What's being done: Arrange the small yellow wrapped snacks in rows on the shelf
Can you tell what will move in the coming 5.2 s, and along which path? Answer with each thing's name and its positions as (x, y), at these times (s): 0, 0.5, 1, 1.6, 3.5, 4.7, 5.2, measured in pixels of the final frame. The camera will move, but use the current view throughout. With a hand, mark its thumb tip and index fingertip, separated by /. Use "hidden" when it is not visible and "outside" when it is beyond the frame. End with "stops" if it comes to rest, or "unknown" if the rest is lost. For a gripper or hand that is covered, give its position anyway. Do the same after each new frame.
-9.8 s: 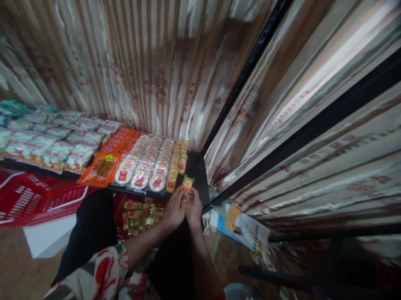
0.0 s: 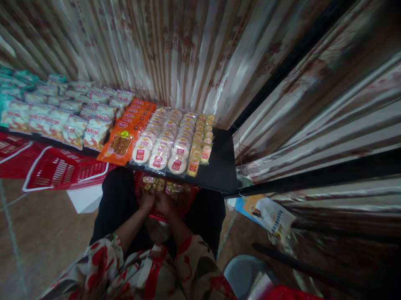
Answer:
round white cracker packet with red label: hidden (157, 196) (158, 197) (159, 200) (158, 198) (162, 198) (165, 200)

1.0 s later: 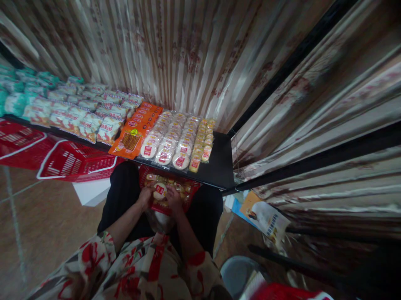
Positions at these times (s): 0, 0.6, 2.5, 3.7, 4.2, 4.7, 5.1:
round white cracker packet with red label: (160, 192) (161, 194) (161, 191) (165, 192) (168, 193) (171, 189) (177, 177)
left hand: (157, 189)/(158, 182) (157, 193)/(159, 185) (158, 189)/(166, 191) (166, 193)/(162, 190) (166, 194)/(163, 191) (164, 189)/(163, 187) (170, 176)/(170, 175)
right hand: (165, 192)/(164, 187) (169, 194)/(169, 189) (168, 193)/(169, 190) (165, 197)/(165, 191) (172, 195)/(173, 188) unknown

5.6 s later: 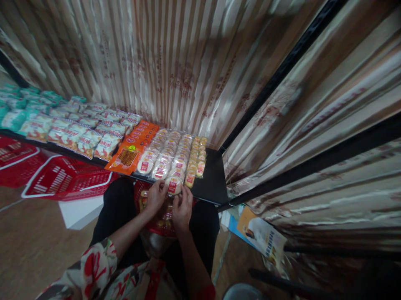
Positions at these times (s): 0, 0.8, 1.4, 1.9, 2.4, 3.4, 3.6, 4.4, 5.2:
round white cracker packet with red label: (174, 186) (174, 184) (175, 182) (177, 180) (179, 177) (180, 178) (180, 177) hidden hidden
left hand: (166, 184)/(166, 184) (167, 186)/(166, 179) (169, 184)/(167, 177) (174, 187)/(176, 178) (173, 184)/(180, 176) (177, 178)/(178, 172) (178, 175)/(179, 167) (183, 171)/(183, 161) (184, 170)/(184, 162)
right hand: (178, 196)/(181, 186) (177, 197)/(178, 185) (176, 194)/(177, 184) (178, 193)/(179, 182) (193, 184)/(196, 175) (187, 174)/(196, 166) (190, 174)/(198, 167) (196, 169)/(201, 165) (195, 169)/(199, 165)

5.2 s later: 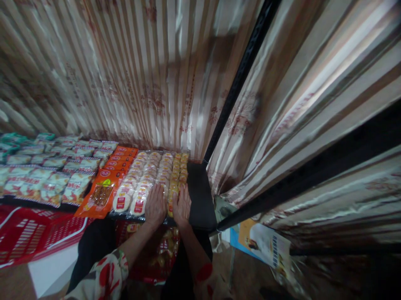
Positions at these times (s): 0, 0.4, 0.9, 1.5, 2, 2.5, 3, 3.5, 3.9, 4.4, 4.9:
left hand: (164, 197)/(163, 187) (164, 198)/(163, 187) (165, 198)/(164, 188) (165, 198)/(164, 187) (166, 198)/(164, 187) (166, 206)/(165, 192) (166, 205)/(165, 192) (166, 206)/(165, 192) (167, 206)/(166, 192) (166, 207)/(165, 193) (163, 223)/(165, 207)
right hand: (176, 194)/(181, 186) (176, 194)/(182, 185) (175, 193)/(183, 185) (176, 194)/(182, 186) (176, 193)/(183, 185) (178, 193)/(183, 185) (177, 193)/(182, 186) (178, 194)/(183, 185) (177, 193)/(182, 185) (180, 194)/(184, 185) (186, 194)/(188, 187)

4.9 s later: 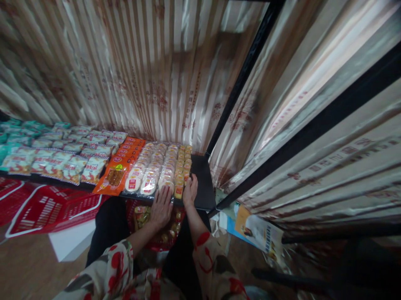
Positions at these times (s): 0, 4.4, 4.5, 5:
left hand: (170, 203)/(172, 190) (158, 226)/(162, 228) (158, 226)/(162, 227) (158, 225)/(161, 223)
right hand: (190, 179)/(192, 175) (165, 223)/(164, 223) (165, 224)/(164, 223) (164, 223)/(166, 219)

